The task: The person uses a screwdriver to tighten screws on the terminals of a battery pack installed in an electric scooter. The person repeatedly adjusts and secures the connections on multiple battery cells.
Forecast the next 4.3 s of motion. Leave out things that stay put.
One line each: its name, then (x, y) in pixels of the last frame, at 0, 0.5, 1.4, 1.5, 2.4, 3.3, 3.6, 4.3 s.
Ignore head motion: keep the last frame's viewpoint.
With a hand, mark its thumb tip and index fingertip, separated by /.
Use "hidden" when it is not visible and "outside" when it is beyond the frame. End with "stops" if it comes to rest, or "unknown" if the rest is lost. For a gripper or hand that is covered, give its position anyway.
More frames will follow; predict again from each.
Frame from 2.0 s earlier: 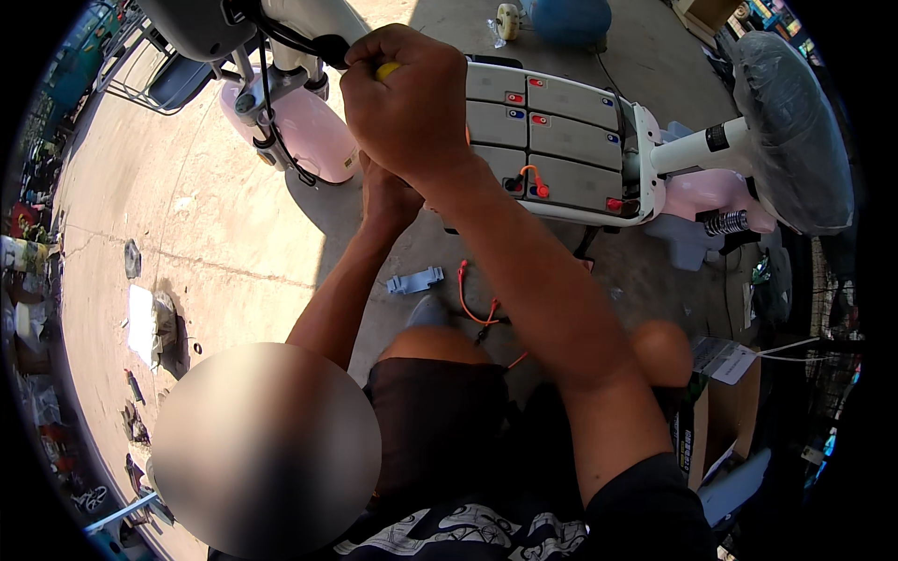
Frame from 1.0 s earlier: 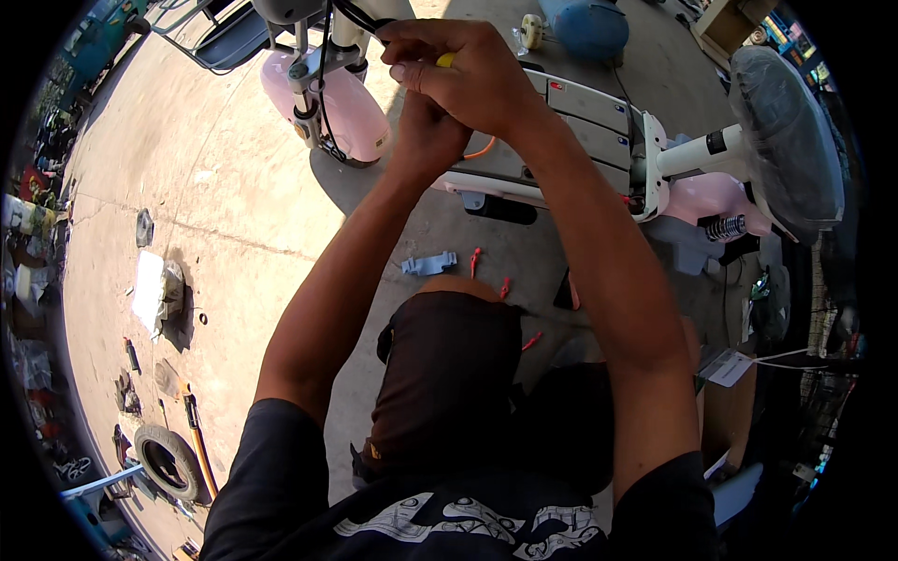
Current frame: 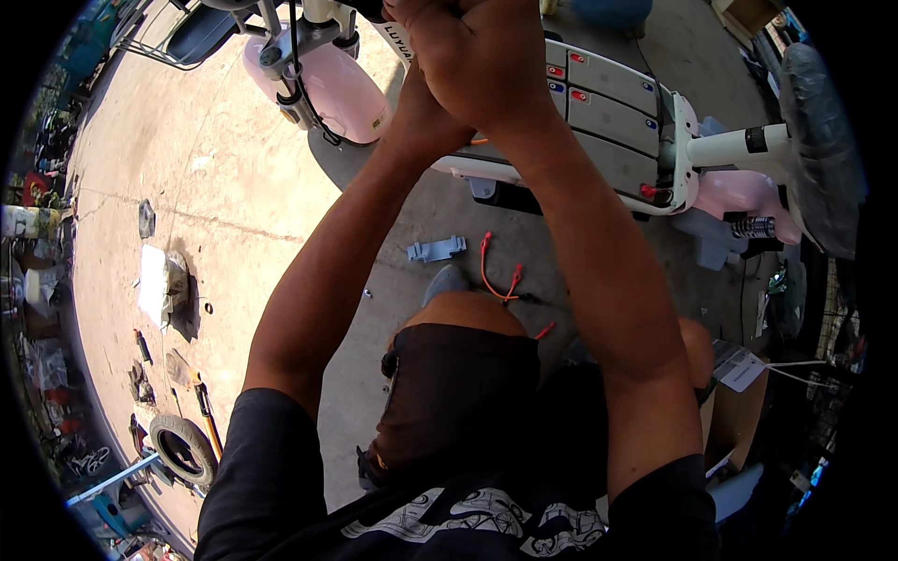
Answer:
long orange battery cable: (480, 140) (479, 141) (476, 144) (478, 142) (475, 143) (475, 144) (477, 143) (501, 141)
right hand: outside outside outside outside outside outside outside (400, 19)/(390, 31)

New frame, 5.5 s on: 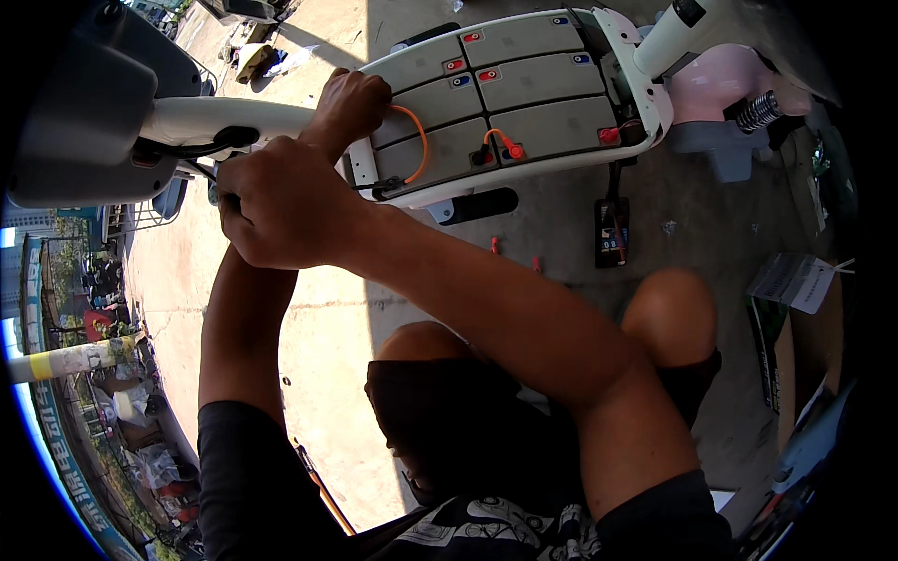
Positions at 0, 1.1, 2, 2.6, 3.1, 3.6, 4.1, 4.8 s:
green and yellow screwdriver: (216, 194) (218, 191) (270, 178) (310, 170) (304, 190) (293, 198) (305, 190) (308, 187)
long orange battery cable: (424, 139) (396, 143) (406, 107) (427, 169) (432, 156) (416, 118) stops
left hand: (375, 106)/(380, 106) (369, 96)/(364, 93) (370, 171)/(364, 157) (422, 183)/(407, 175) (427, 181)/(410, 177) stops
right hand: (233, 205)/(242, 204) (237, 201)/(250, 202) (249, 155)/(254, 150) (266, 155)/(264, 154) (243, 126)/(242, 119) (240, 136)/(236, 125) (268, 136)/(260, 116) (267, 129)/(262, 107)

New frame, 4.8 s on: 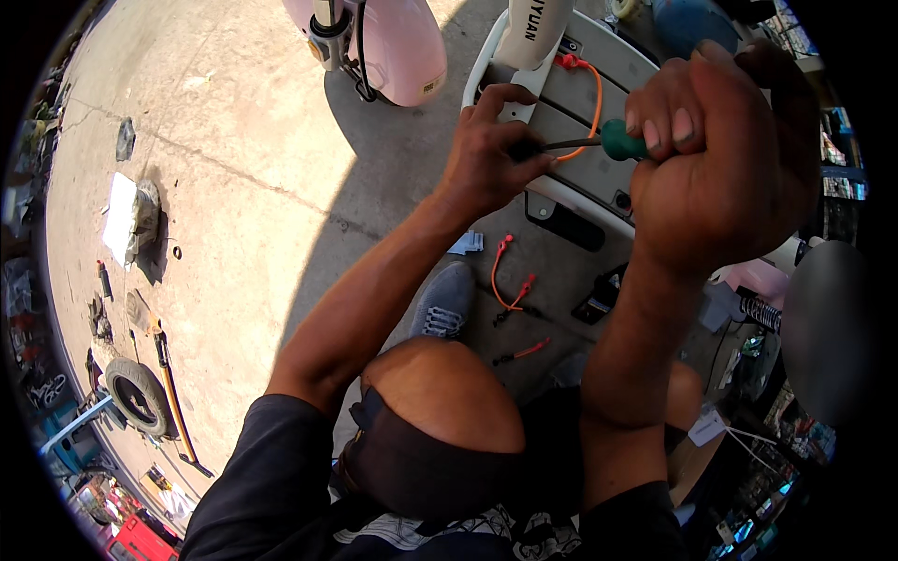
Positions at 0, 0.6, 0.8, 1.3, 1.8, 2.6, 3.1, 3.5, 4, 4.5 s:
green and yellow screwdriver: (620, 139) (618, 136) (618, 136) (616, 135) (617, 133) (689, 154) (718, 366) (727, 384) stops
long orange battery cable: (599, 105) (598, 104) (599, 104) (598, 104) (597, 102) (601, 122) (596, 121) stops
left hand: (546, 165)/(533, 151) (545, 162)/(534, 143) (547, 165)/(537, 148) (546, 166)/(536, 149) (545, 166)/(538, 148) (537, 159)/(537, 132) (491, 133)/(510, 125) (495, 121)/(513, 119) (502, 122)/(516, 122) (503, 125)/(513, 121)
right hand: (718, 67)/(724, 38) (719, 62)/(717, 42) (720, 63)/(719, 45) (695, 77)/(679, 55) (702, 74)/(693, 57) (739, 50)/(745, 36) (751, 312)/(757, 308) (746, 346)/(751, 342) (754, 350)/(756, 347) (755, 341)/(759, 336)

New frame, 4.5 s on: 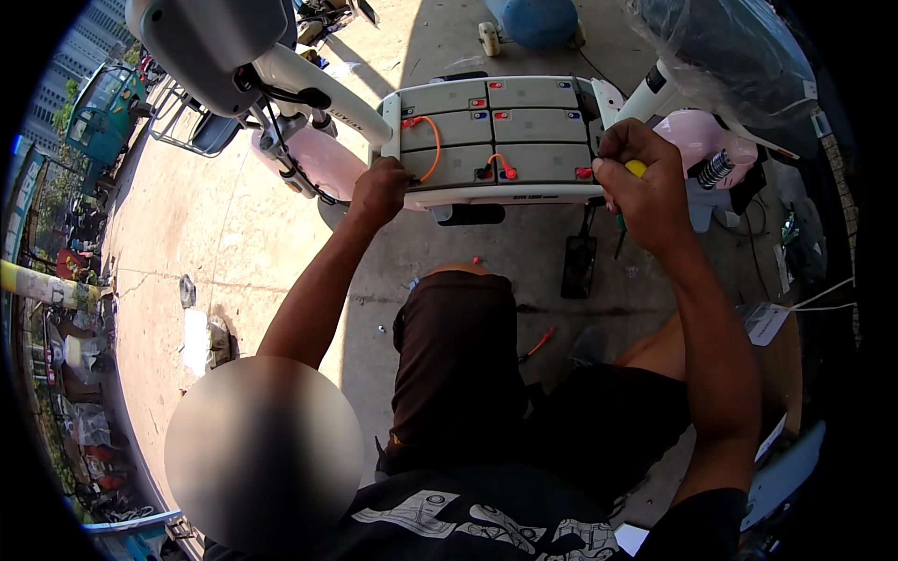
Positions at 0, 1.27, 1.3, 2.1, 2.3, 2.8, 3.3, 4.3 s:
green and yellow screwdriver: (623, 213) (615, 210) (615, 214) (644, 217) (649, 220) (627, 219) (616, 204) (681, 174)
small metal screw: (382, 328) (382, 328) (382, 328) (382, 328) (382, 328) (392, 302) (405, 270) hidden
left hand: (404, 181)/(410, 175) (401, 189)/(411, 177) (401, 189)/(411, 178) (372, 269)/(375, 262) (380, 322)/(379, 321) (383, 329)/(382, 327) (402, 272)/(404, 273) (344, 174)/(348, 167)
right hand: (599, 162)/(603, 157) (582, 172)/(587, 166) (584, 173)/(589, 167) (627, 157)/(623, 150) (633, 162)/(628, 156) (602, 168)/(604, 162) (622, 128)/(620, 131) (772, 119)/(751, 127)

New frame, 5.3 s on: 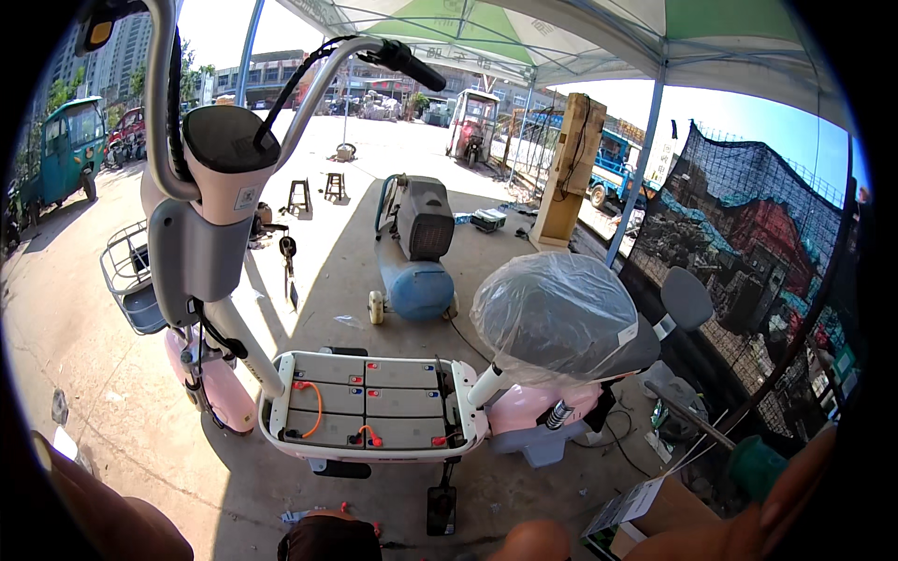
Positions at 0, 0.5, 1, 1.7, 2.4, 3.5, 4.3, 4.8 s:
green and yellow screwdriver: (751, 463) (772, 472) (792, 480) (695, 535) (566, 457) (537, 444) (530, 436) (519, 434)
left hand: (271, 460)/(287, 438) (191, 445)/(193, 402) (212, 465)/(213, 418) (245, 503)/(245, 440) (332, 464)/(347, 399) (392, 462)/(395, 474) stops
right hand: (538, 530)/(543, 501) (515, 488)/(520, 465) (531, 554)/(541, 529) outside (614, 379)/(614, 370) (590, 375)/(579, 384) (592, 376)/(579, 384) (584, 373)/(573, 383)

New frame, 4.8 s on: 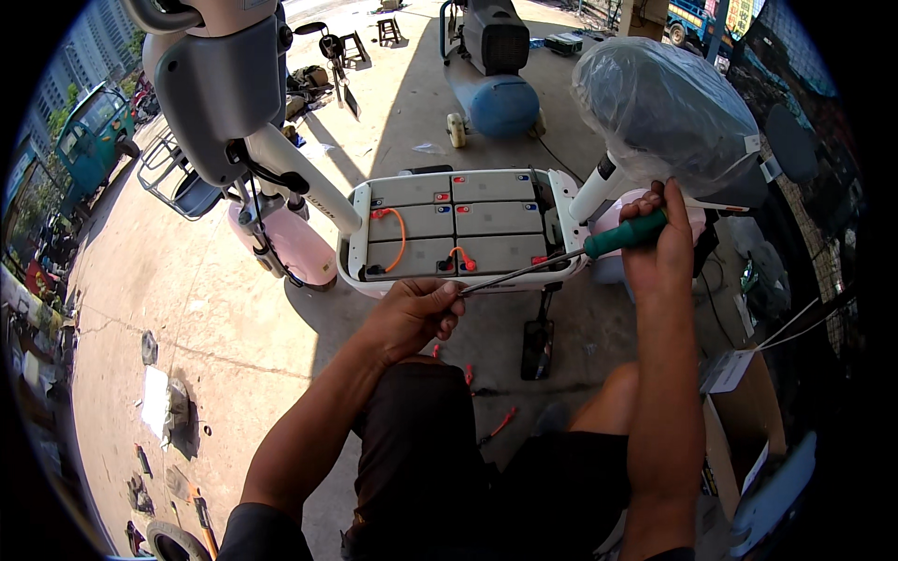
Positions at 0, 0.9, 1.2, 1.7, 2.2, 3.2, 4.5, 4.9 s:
green and yellow screwdriver: (598, 244) (533, 238) (474, 192) (404, 160) (388, 164) (367, 173) (345, 160) (347, 155)
small metal screw: (462, 292) (424, 279) (406, 237) hidden hidden hidden hidden hidden
long orange battery cable: (403, 237) (403, 237) (403, 237) (406, 242) (404, 245) (409, 254) (415, 246) (418, 245)
left hand: (450, 282)/(464, 293) (417, 269)/(429, 277) (402, 239)/(410, 235) (390, 231)/(385, 212) (384, 238)/(381, 215) (382, 225)/(383, 219) (412, 236)/(401, 223) (413, 237)/(398, 216)
right hand: (670, 177)/(657, 187) (561, 216)/(575, 187) (487, 177)/(506, 158) (399, 158)/(409, 134) (378, 171)/(387, 145) (363, 183)/(362, 155) (334, 170)/(322, 125) (337, 163)/(325, 118)

